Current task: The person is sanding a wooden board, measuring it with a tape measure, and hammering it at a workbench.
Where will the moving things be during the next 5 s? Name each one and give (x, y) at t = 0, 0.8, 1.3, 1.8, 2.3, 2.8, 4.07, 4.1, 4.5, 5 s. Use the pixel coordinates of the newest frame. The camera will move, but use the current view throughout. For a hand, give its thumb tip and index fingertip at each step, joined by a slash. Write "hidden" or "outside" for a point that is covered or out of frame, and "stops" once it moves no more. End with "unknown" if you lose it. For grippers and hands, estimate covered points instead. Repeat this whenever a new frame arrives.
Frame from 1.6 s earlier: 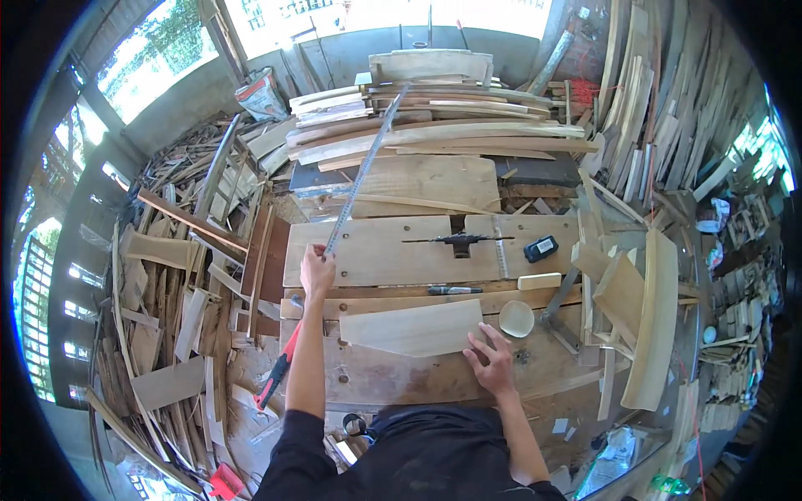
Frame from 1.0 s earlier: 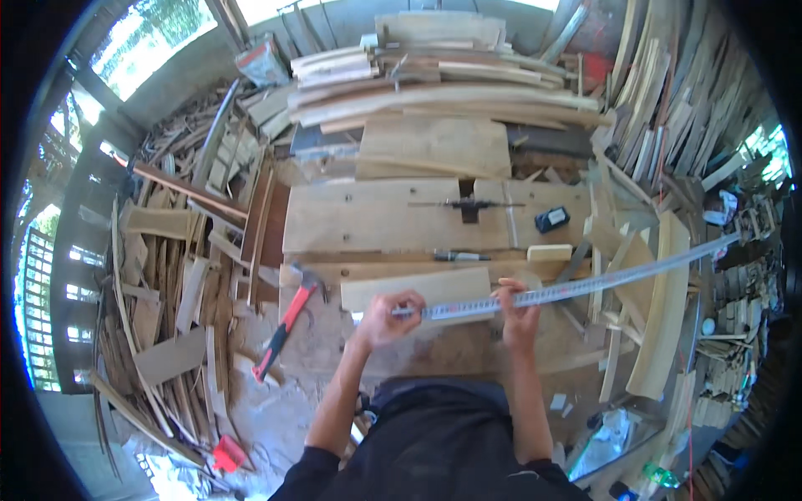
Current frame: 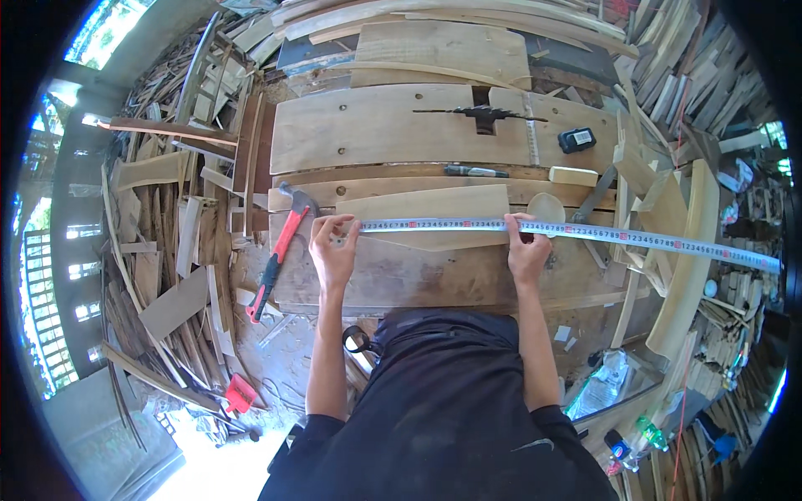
long flexible metal ruler: (566, 230) (556, 213) (555, 213) (556, 219) (555, 219) (556, 234) (557, 256) (557, 256) (563, 260) (568, 255)
left hand: (359, 226)/(351, 217) (349, 223)/(336, 216) (347, 223)/(337, 216) (346, 222)/(341, 220) (342, 219)/(339, 218) (345, 224)/(342, 223) (340, 233)/(338, 232) stops
right hand: (509, 215)/(513, 216) (495, 205)/(514, 202) (501, 206)/(517, 205) (509, 208)/(512, 206) (501, 209)/(510, 202) (504, 225)/(516, 216) (532, 246)/(533, 242) (533, 246)/(534, 242) (532, 245)/(535, 239) (533, 233)/(534, 226)

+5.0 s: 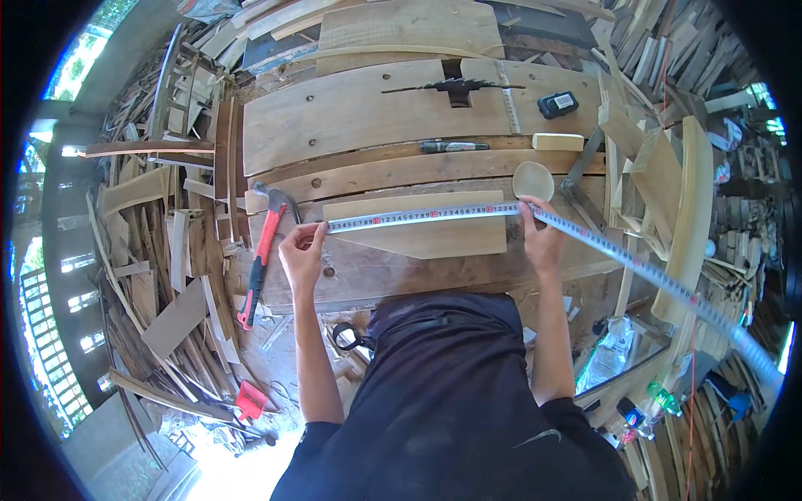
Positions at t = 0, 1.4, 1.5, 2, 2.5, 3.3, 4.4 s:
long flexible metal ruler: (560, 224) (565, 195) (566, 197) (564, 230) (557, 260) (558, 263) (567, 243)
right hand: (521, 205)/(522, 197) (518, 191)/(514, 187) (517, 193)/(513, 189) (520, 225)/(518, 221) (517, 252)/(516, 249) (515, 256)/(515, 251) (513, 233)/(517, 227)

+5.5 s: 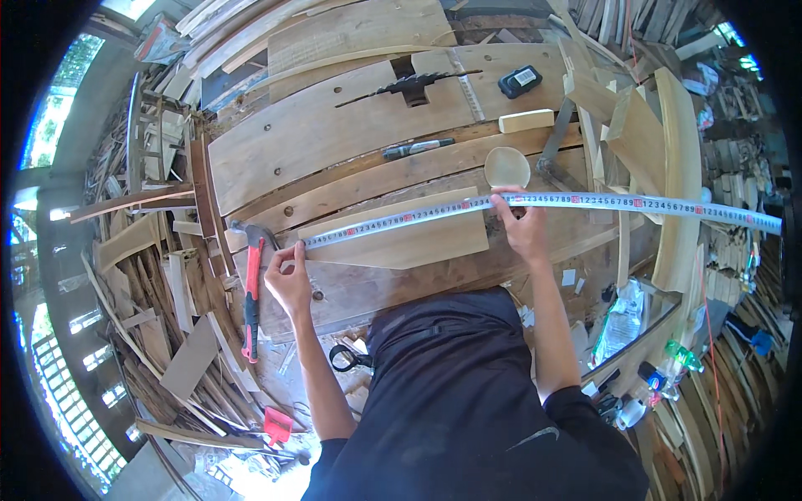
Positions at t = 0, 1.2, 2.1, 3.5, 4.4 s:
long flexible metal ruler: (541, 199) (533, 196) (569, 227) (395, 60) (395, 60)
tapered pale wooden board: (399, 232) (399, 232) (399, 232) (399, 232) (397, 203)
left hand: (299, 244)/(298, 249) (301, 253)/(301, 260) (349, 273)/(345, 275) (282, 223)/(281, 227) (308, 256)/(300, 245)
right hand: (493, 198)/(494, 194) (494, 200)/(495, 195) (546, 220)/(544, 219) (495, 194)/(489, 193) (483, 222)/(487, 208)

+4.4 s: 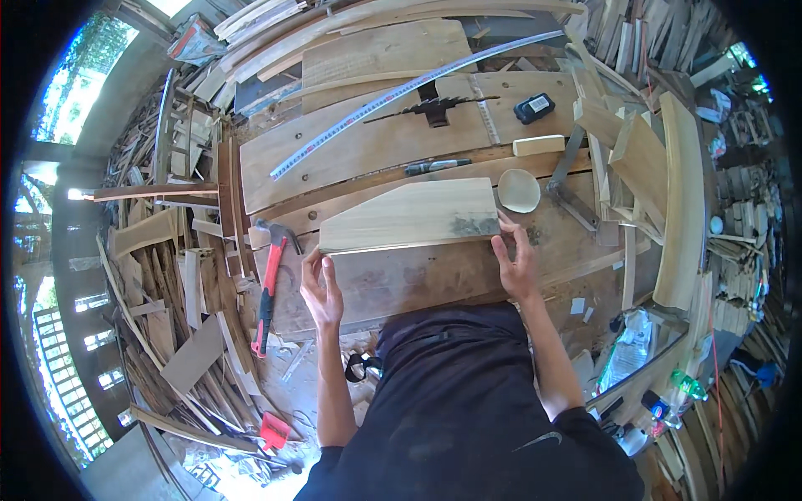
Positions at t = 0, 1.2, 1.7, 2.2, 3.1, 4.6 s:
red-handled claw hammer: (269, 287) (269, 287) (269, 287) (269, 287) (266, 280) (338, 256)
left hand: (327, 256)/(319, 246) (282, 304)/(276, 295) outside unknown
right hand: (494, 236)/(499, 224) outside outside unknown

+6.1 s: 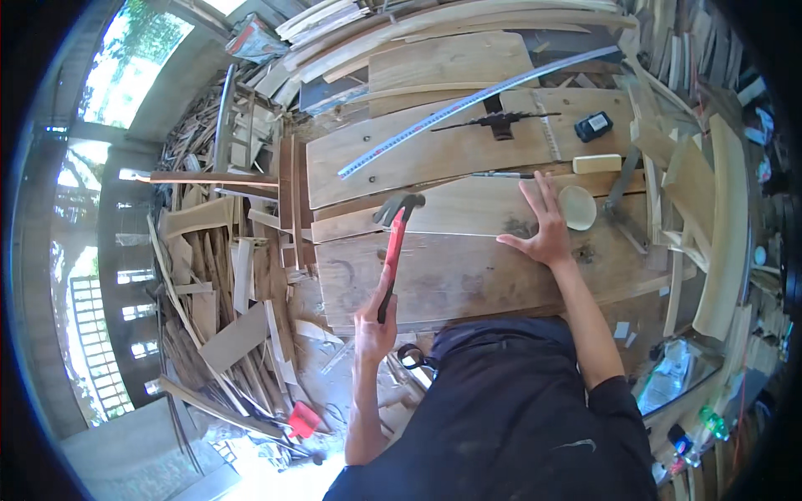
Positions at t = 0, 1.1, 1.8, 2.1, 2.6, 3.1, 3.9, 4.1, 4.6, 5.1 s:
tapered pale wooden board: (461, 207) (486, 205) (475, 208) (472, 210) (482, 206) (488, 210) (490, 206) (494, 207) (497, 207) hidden
red-handled claw hammer: (391, 261) (310, 238) (333, 244) (384, 245) (398, 247) (387, 203) (422, 233) (416, 217) (418, 250) (385, 228)
left hand: (390, 300)/(382, 269) (336, 286)/(299, 257) (350, 284)/(327, 255) (386, 281)/(374, 249) (393, 285)/(385, 255) (391, 253)/(370, 215) (412, 265)/(404, 233) (406, 260)/(394, 224) (407, 283)/(400, 254) (383, 275)/(367, 242)
right hand: (498, 236)/(521, 181) (494, 237)/(517, 183) (495, 235)/(517, 181) (496, 239)/(524, 178) (508, 238)/(540, 174) stops

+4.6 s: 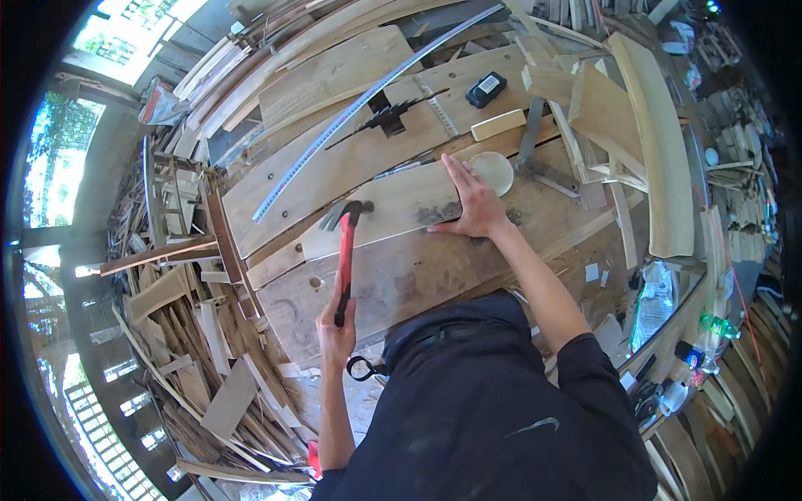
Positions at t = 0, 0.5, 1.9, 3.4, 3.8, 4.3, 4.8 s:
red-handled claw hammer: (345, 266) (303, 255) (361, 249) (357, 224) (360, 258) (342, 271) (336, 282)
left hand: (349, 299)/(334, 273) (321, 298)/(298, 272) (361, 287)/(350, 261) (365, 273)/(348, 239) (358, 297)/(349, 267) (346, 309)/(332, 282) (343, 318)/(325, 293)

